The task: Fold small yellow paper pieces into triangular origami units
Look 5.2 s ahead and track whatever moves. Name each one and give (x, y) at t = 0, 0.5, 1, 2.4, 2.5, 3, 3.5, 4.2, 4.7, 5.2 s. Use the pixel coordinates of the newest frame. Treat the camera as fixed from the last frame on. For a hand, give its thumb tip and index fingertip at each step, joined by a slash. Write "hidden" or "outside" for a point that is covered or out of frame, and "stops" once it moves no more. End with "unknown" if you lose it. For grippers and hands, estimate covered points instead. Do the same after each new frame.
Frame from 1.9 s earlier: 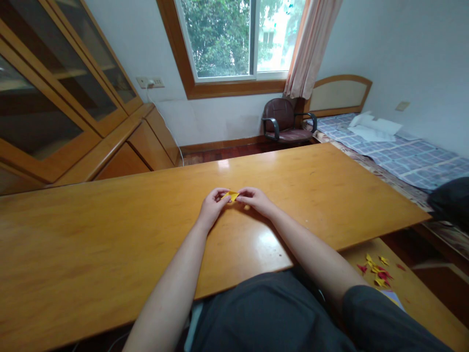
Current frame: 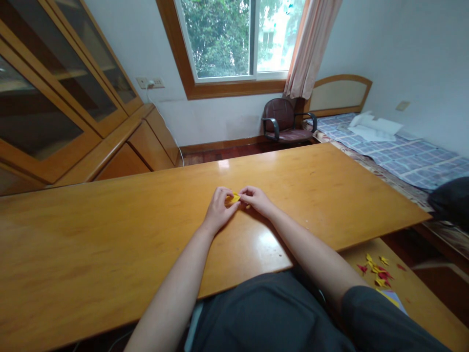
left hand: (239, 203)/(235, 198) (235, 202)/(237, 199) (232, 200)/(233, 199) (234, 200)/(235, 196) (234, 200)/(236, 196) (234, 200)/(238, 196) (233, 199)/(234, 195) (229, 196)/(225, 185) (232, 197)/(229, 190) (230, 197)/(229, 191)

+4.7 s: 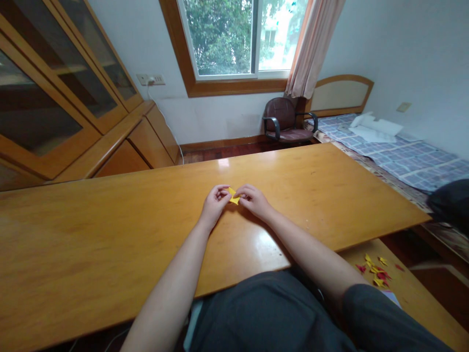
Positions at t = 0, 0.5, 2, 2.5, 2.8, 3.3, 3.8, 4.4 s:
left hand: (232, 196)/(229, 188) (230, 195)/(229, 190) (233, 198)/(235, 194) (233, 199)/(235, 193) (237, 199)/(238, 193) (237, 198)/(238, 194) (234, 196)/(235, 191) (233, 195)/(234, 191)
right hand: (242, 200)/(234, 199) (239, 200)/(234, 198) (236, 198)/(236, 198) (237, 198)/(239, 198) (240, 196)/(242, 194) (241, 195)/(244, 194) (240, 194)/(238, 190) (238, 198)/(237, 196)

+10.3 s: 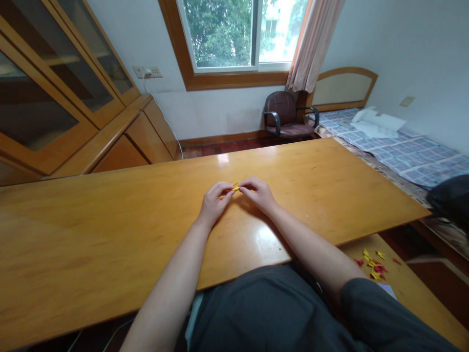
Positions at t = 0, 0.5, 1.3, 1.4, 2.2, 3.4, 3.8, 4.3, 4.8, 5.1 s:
small yellow folded paper: (236, 188) (236, 190) (237, 191) (237, 192) (237, 195) (238, 198) (238, 198) (236, 190) (235, 187) (233, 186)

